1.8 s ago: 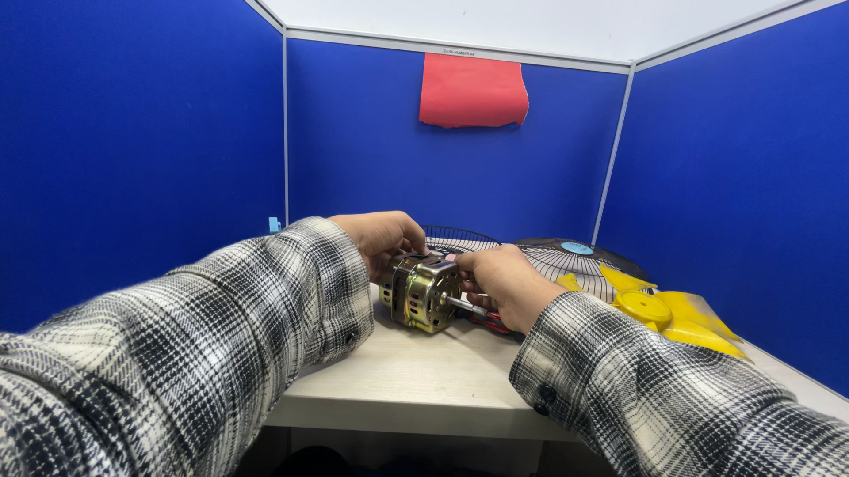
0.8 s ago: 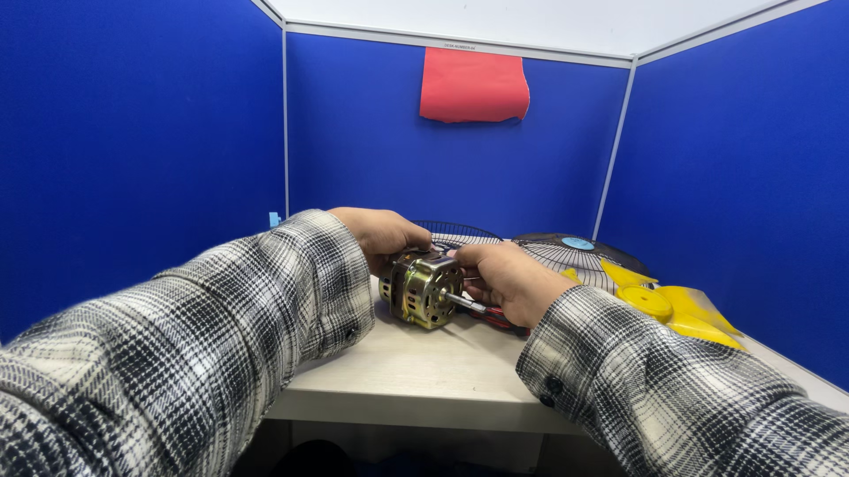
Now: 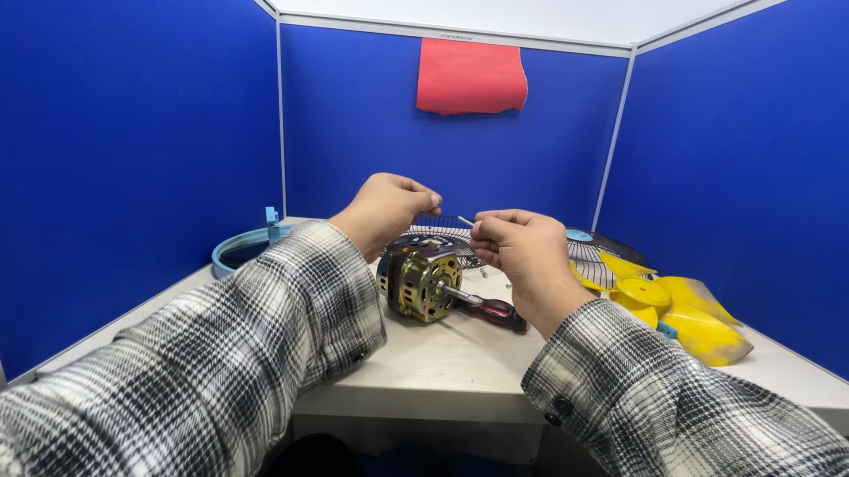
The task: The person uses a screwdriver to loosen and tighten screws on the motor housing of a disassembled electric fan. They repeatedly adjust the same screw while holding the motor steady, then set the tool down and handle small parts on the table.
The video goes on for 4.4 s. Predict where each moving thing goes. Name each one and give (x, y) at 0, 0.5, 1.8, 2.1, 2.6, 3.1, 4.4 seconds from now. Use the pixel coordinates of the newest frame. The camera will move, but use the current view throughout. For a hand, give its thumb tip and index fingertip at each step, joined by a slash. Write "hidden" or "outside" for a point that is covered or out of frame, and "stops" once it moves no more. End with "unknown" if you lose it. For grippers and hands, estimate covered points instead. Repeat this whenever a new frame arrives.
long silver bolt: (467, 221) (478, 203) hidden (487, 257) stops
left hand: (437, 199)/(439, 207) (473, 190)/(473, 191) (477, 248)/(480, 250) (478, 247)/(482, 249) stops
right hand: (478, 224)/(476, 221) (486, 210)/(483, 210) (492, 263)/(484, 264) (494, 263)/(486, 263) (492, 261)/(485, 259) (491, 254)/(480, 261) (489, 265)/(489, 258)

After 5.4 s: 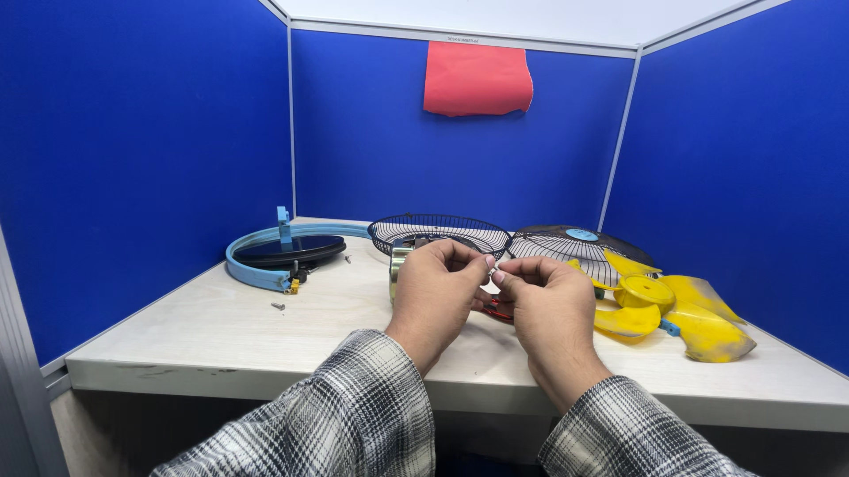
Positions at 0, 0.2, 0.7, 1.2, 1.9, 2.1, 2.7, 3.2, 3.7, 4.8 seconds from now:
left hand: (490, 255)/(487, 268) (490, 261)/(488, 273) (483, 260)/(491, 264) (481, 261)/(488, 266) (483, 268)/(493, 265) (483, 268)/(495, 263) (475, 260)/(484, 259) stops
right hand: (500, 272)/(499, 269) (502, 272)/(499, 270) (500, 268)/(491, 280) (497, 269)/(493, 275) (500, 269)/(494, 277) (502, 261)/(494, 289) (512, 256)/(499, 286) (504, 267)/(499, 276) (498, 269)/(500, 271) (497, 270)/(497, 273)

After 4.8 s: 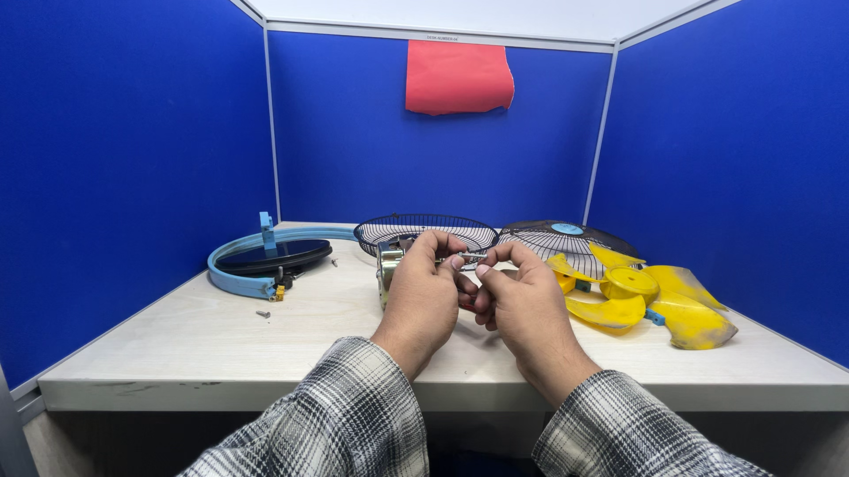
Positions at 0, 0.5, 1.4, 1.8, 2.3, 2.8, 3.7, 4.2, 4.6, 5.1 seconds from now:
right hand: (481, 267)/(481, 271) (480, 261)/(481, 264) (487, 254)/(479, 274) (493, 255)/(484, 268) (493, 252)/(484, 272) (489, 250)/(477, 273) (482, 261)/(477, 265) stops

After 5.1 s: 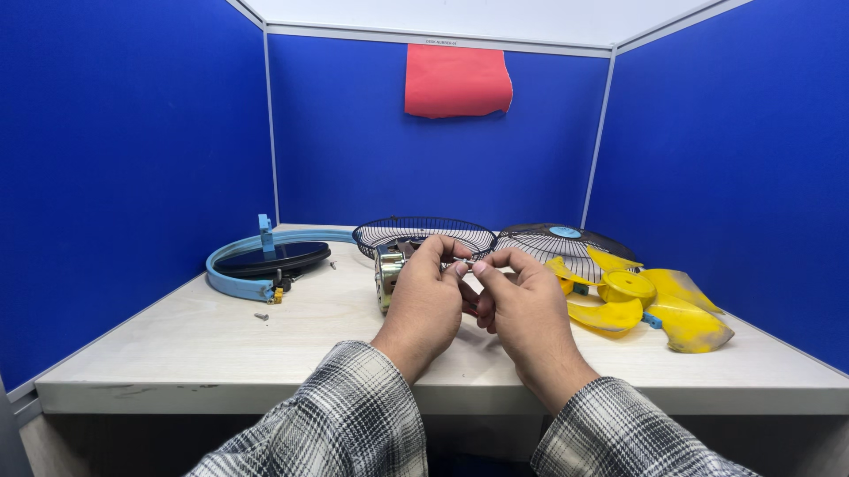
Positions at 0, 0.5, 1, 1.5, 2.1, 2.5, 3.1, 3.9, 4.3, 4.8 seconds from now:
brass-colored fan motor: (389, 270) (389, 270) (389, 270) (403, 267) (417, 263) (399, 275) (379, 275) (390, 274) stops
red and black screwdriver: hidden hidden hidden (483, 305) (474, 305) (475, 296) (483, 273) (488, 277) stops
left hand: (462, 262)/(472, 261) (461, 263)/(473, 262) (462, 264)/(472, 261) (446, 254)/(426, 218) (444, 278)/(386, 253) (403, 278)/(366, 249) (409, 265)/(378, 244) (418, 267)/(392, 244) stops
right hand: (479, 263)/(475, 273) (476, 262)/(476, 276) (478, 262)/(475, 278) (510, 256)/(512, 267) (487, 301)/(505, 292) (497, 301)/(505, 299) (517, 268)/(507, 283) (508, 266)/(497, 300) stops

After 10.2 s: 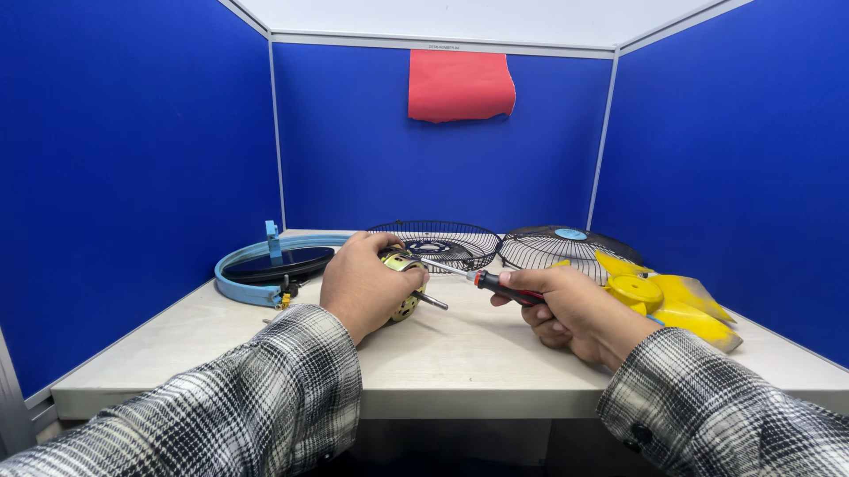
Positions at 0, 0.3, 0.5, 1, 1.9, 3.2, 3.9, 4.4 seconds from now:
red and black screwdriver: (495, 284) (491, 283) (492, 286) (499, 284) (505, 280) stops
right hand: (510, 277)/(500, 305) (500, 286)/(502, 307) (499, 293)/(501, 303) (523, 260)/(516, 273) (528, 260)/(547, 255) (544, 260)/(566, 276) (543, 275)/(563, 266) (540, 252)/(542, 271)

